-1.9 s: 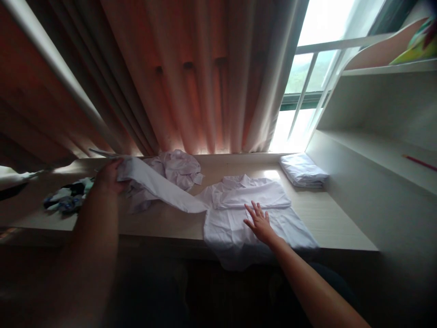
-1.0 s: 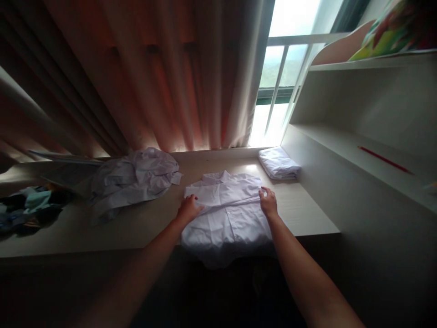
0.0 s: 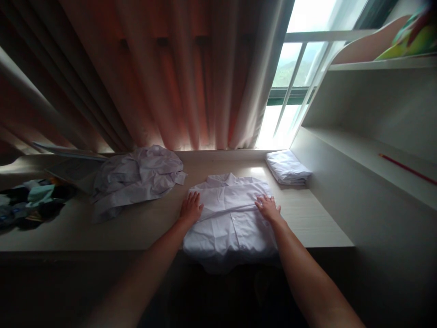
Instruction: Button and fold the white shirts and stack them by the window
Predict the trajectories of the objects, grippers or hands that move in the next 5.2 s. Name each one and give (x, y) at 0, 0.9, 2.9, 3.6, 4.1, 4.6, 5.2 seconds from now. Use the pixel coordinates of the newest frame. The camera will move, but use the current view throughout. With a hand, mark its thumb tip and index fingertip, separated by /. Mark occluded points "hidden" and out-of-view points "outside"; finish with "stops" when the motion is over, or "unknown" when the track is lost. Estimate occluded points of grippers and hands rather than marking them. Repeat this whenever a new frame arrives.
white button-up shirt: (230, 220) (226, 218) (228, 254) (224, 278) (222, 279) (221, 279) (219, 283)
left hand: (201, 205)/(199, 196) (196, 197)/(190, 190) (182, 294)/(187, 289) outside/(147, 325) outside outside outside
right hand: (257, 202)/(257, 198) (253, 208)/(257, 198) (277, 276)/(276, 276) outside outside outside outside

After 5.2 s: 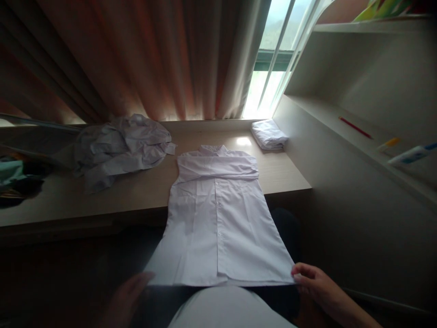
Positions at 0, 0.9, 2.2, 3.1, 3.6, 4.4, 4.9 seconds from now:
white button-up shirt: (217, 217) (219, 219) (217, 177) (215, 174) (215, 173) (221, 170) (218, 172)
left hand: (152, 276)/(151, 277) (151, 288)/(146, 283) (168, 161)/(166, 161) (181, 151)/(176, 147) unknown
right hand: (294, 279)/(292, 276) (300, 281)/(294, 277) (272, 155)/(269, 153) (245, 146)/(248, 144) (250, 156)/(251, 159) (261, 167)/(261, 165) (259, 175)/(260, 172)

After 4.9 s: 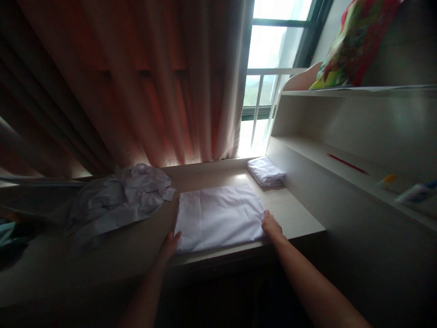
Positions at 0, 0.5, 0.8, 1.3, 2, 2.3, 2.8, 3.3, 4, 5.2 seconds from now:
white button-up shirt: (220, 218) (199, 231) (199, 228) (201, 230) (201, 229) (201, 229) (202, 232) (200, 230) (200, 234) (227, 225)
right hand: (264, 218)/(264, 214) (244, 230)/(245, 220) (209, 240)/(213, 225) (235, 234)/(242, 222) (223, 209)/(226, 201) (209, 205)/(211, 195) (224, 202)/(227, 194) (177, 271)/(174, 242) (162, 285)/(157, 262) (241, 239)/(236, 238)

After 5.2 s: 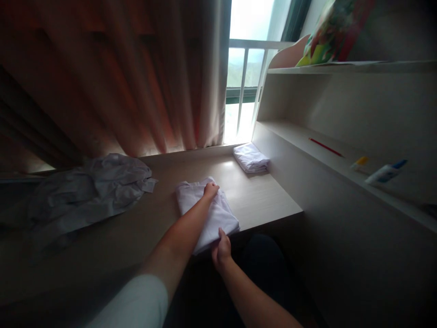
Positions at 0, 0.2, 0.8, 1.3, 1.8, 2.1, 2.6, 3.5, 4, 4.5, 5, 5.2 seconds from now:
white button-up shirt: (208, 214) (208, 216) (204, 213) (197, 220) (174, 233) (176, 231) (174, 230) (174, 231) (174, 231) (175, 237) (172, 239) (171, 241)
left hand: (220, 183)/(217, 182) (211, 192)/(209, 195) (209, 227)/(207, 215) (196, 238)/(196, 224) (159, 232)/(161, 220) (163, 221)/(164, 210) (156, 206)/(159, 202) (160, 209)/(158, 198) (140, 256)/(155, 238) (143, 263)/(156, 249) stops
right hand: (221, 227)/(217, 226) (230, 222)/(226, 223) (223, 222)/(222, 210) (209, 219)/(209, 208) (185, 227)/(183, 216) (186, 226)/(186, 214) (186, 225)/(185, 214) (186, 225)/(186, 213) (192, 223)/(188, 213) (216, 245)/(190, 238) (203, 245)/(183, 246) (197, 252)/(181, 249)

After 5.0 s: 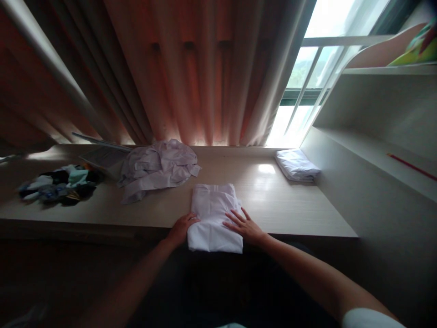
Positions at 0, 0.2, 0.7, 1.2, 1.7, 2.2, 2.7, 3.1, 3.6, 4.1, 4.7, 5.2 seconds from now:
white button-up shirt: (214, 217) (214, 218) (212, 201) (215, 200) (213, 199) (214, 202) (216, 207) (228, 224) (236, 240) (241, 223) (280, 180) (298, 159)
left hand: (195, 227)/(201, 222) (194, 228)/(200, 222) (195, 203)/(196, 205) (198, 187)/(200, 195) (210, 193)/(208, 185) (207, 193)/(204, 185) (209, 199)/(207, 190) unknown
right hand: (240, 231)/(224, 225) (235, 234)/(222, 227) (229, 199)/(230, 207) (229, 188)/(229, 195) (215, 194)/(217, 185) (219, 195)/(222, 186) (222, 202)/(226, 192) (244, 229)/(254, 219) (253, 247)/(243, 241) (257, 224)/(251, 217) unknown

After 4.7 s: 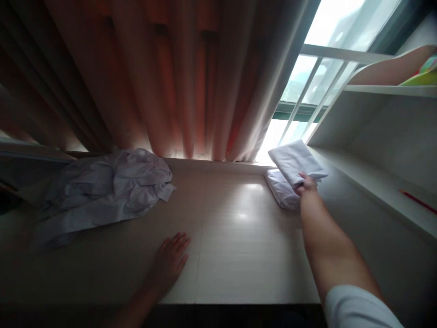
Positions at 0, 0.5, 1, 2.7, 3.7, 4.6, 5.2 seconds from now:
white button-up shirt: (273, 216) (293, 184) stops
white button-up shirt: (106, 191) (106, 191) (106, 191) (178, 230) (279, 312) (204, 244) (207, 257)
left hand: (186, 255)/(191, 240) (187, 256)/(192, 240) (186, 260)/(190, 245) outside (186, 318)/(195, 297) (172, 243)/(169, 233) (180, 228)/(178, 223)

